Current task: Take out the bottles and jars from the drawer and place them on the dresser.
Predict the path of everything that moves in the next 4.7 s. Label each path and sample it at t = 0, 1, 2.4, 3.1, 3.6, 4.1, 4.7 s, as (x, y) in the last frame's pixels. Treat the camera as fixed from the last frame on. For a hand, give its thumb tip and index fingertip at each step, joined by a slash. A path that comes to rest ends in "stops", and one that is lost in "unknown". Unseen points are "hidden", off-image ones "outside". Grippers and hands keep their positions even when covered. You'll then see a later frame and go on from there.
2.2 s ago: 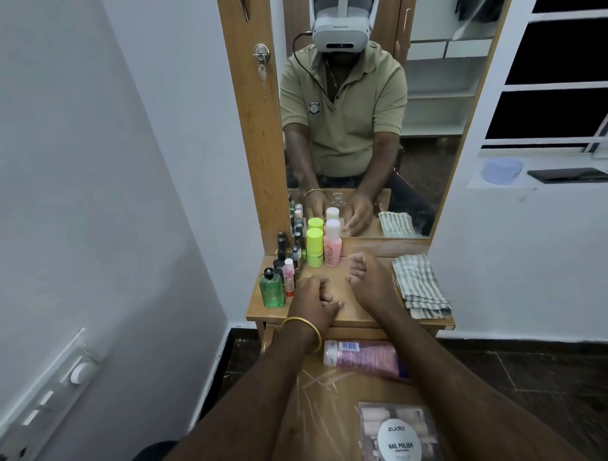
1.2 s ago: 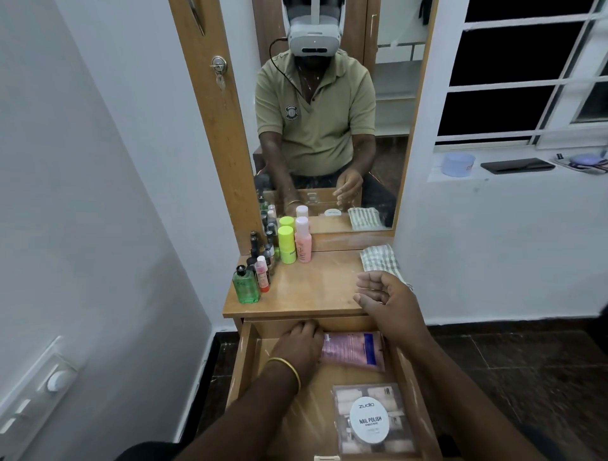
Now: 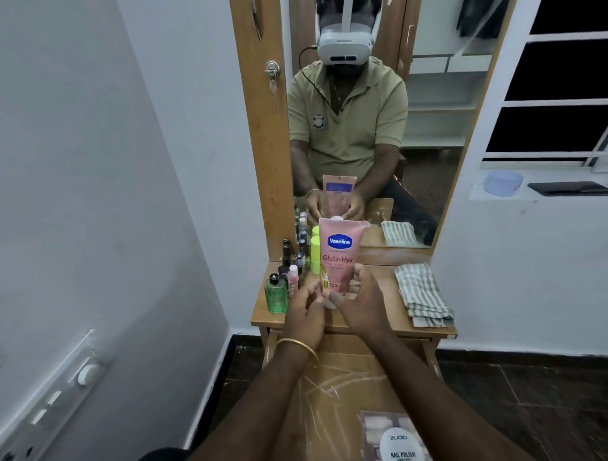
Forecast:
pink Vaseline lotion tube: (339, 259) (327, 248) stops
round white jar: (402, 448) (402, 448) (372, 399) (321, 301) stops
clear plastic box of pink items: (396, 438) (396, 438) (396, 438) (396, 438) (396, 438) (399, 446) (388, 399)
left hand: (324, 295)/(328, 276) (332, 305)/(324, 274) (343, 376)/(346, 379) (304, 342)/(308, 317) (310, 349)/(310, 320) (383, 425)/(382, 408) (369, 368)/(370, 374)
right hand: (324, 292)/(342, 268) (333, 287)/(347, 260) (358, 423)/(368, 380) (309, 317)/(325, 287) (321, 309)/(333, 292) (384, 323)/(388, 313) (395, 317)/(396, 304)

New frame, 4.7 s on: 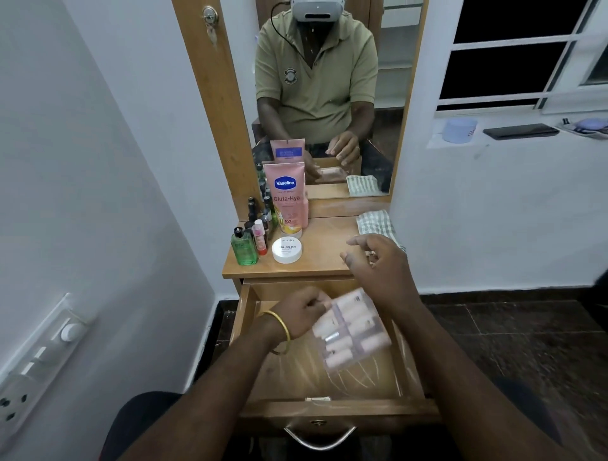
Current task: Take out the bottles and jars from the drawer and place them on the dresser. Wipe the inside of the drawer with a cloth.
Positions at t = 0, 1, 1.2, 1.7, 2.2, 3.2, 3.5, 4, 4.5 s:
clear plastic box of pink items: (351, 329) (331, 251) (331, 245) stops
green and white checked cloth: (378, 227) (378, 227) (378, 227) (374, 224) (377, 235) (300, 309) (288, 312) (249, 294) (241, 301)
left hand: (328, 300)/(330, 306) (317, 259)/(310, 271) (317, 265)/(312, 256) (318, 255)/(316, 260) (317, 257)/(317, 257) (282, 300)/(293, 291) (267, 293)/(274, 288) (200, 288)/(230, 295) (210, 286)/(242, 301)
right hand: (347, 253)/(348, 242) (337, 276)/(334, 267) (338, 270)/(335, 263) (370, 230)/(386, 221) (367, 235)/(393, 229) (304, 301)/(326, 277) (285, 298)/(289, 286) (255, 313)/(245, 286) (246, 305)/(236, 295)

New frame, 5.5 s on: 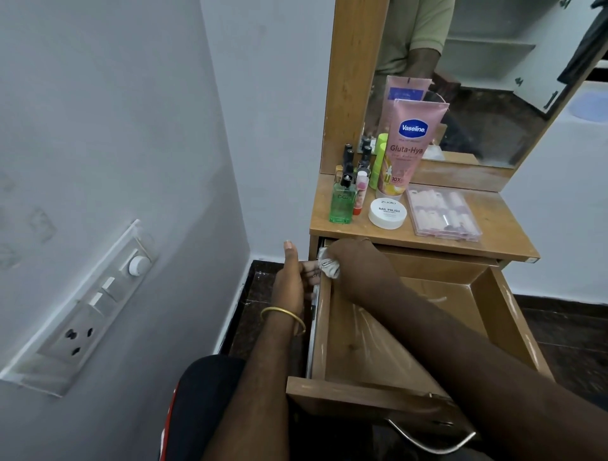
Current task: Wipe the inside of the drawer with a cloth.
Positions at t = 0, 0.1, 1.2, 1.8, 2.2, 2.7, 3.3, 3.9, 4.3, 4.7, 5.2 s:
green and white checked cloth: (329, 264) (328, 277) (369, 368) (359, 367) (428, 377) (496, 389) (523, 388) (323, 387) (356, 403) (382, 400) (353, 398)
left hand: (288, 243)/(327, 267) (287, 242)/(329, 266) (288, 243)/(328, 265) (287, 246)/(328, 264) (293, 251)/(329, 265) (297, 251)/(333, 265) (315, 259)/(333, 268) (316, 260)/(333, 276) (317, 253)/(331, 271) (312, 257)/(330, 273) (313, 258)/(332, 275)
right hand: (335, 268)/(324, 256) (335, 281)/(324, 271) (364, 362)/(343, 362) (375, 353)/(334, 361) (413, 367)/(386, 373) (502, 380)/(459, 385) (523, 384)/(492, 383) (332, 361)/(313, 357) (366, 397)/(342, 405) (394, 400)/(374, 402) (364, 386)/(348, 387)

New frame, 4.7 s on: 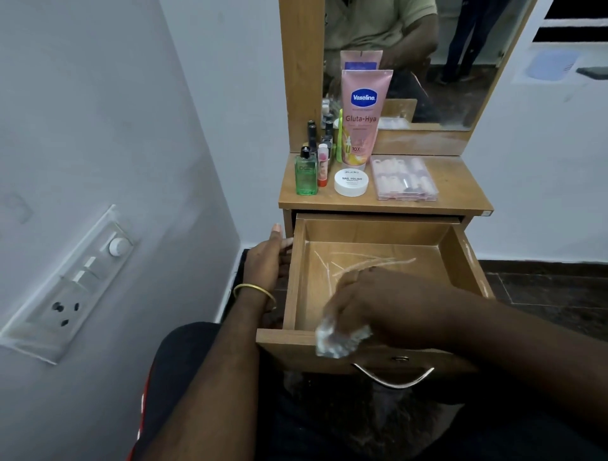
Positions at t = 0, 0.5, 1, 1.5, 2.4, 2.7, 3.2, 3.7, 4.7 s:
green and white checked cloth: (339, 339) (313, 340) (363, 342) (491, 350) (597, 323) (546, 300) (489, 283) (490, 286) (461, 238)
left hand: (278, 226)/(299, 241) (279, 226)/(301, 242) (312, 247)/(311, 246) (304, 253)/(298, 253) (308, 257)/(297, 243) (307, 257)/(296, 244) (307, 258)/(295, 244) (304, 255)/(297, 246) (302, 252)/(300, 256)
right hand: (350, 338)/(332, 341) (322, 328)/(310, 332) (379, 329)/(352, 343) (498, 355)/(478, 356) outside/(594, 355) (564, 304)/(529, 293) (511, 287)/(473, 275) (503, 294)/(471, 283) (469, 248)/(455, 232)

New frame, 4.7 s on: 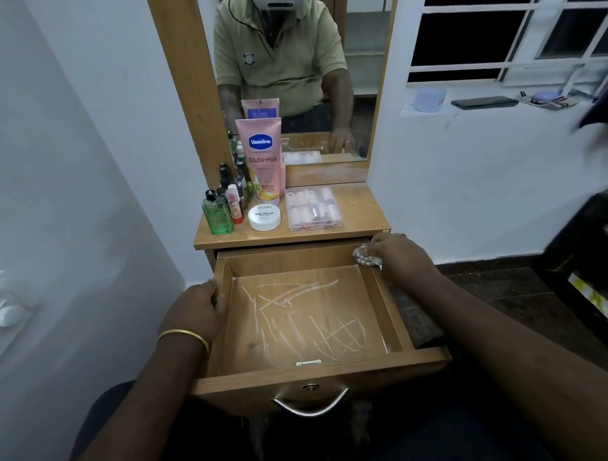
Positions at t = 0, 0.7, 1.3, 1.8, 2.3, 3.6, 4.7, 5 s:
green and white checked cloth: (367, 257) (359, 250) (360, 250) (389, 309) (337, 287) (218, 374) (423, 300) (331, 266)
left hand: (219, 291)/(219, 296) (220, 290)/(222, 294) (219, 291)/(221, 295) (218, 293)/(217, 294) (186, 270)/(224, 286) (222, 296)/(220, 286) (221, 303)/(212, 283) (220, 303)/(210, 281)
right hand: (374, 265)/(362, 251) (364, 253)/(363, 252) (368, 257)/(360, 246) (403, 318)/(382, 308) (349, 287)/(332, 291) (236, 360)/(211, 372) (427, 282)/(401, 297) (340, 266)/(318, 245)

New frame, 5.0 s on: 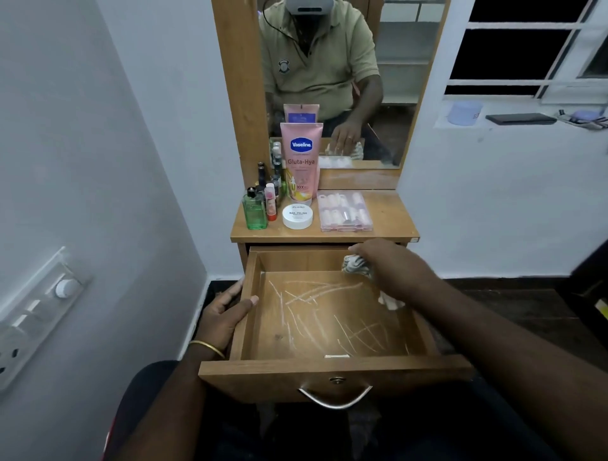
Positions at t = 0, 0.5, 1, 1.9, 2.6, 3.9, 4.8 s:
green and white checked cloth: (361, 269) (350, 292) (271, 280) (343, 276) (286, 303) (328, 307) (314, 329)
right hand: (370, 270)/(349, 248) (351, 277)/(347, 280) (283, 284)/(277, 279) (344, 272)/(346, 272) (294, 302)/(283, 302) (339, 304)/(324, 308) (325, 317)/(307, 320)

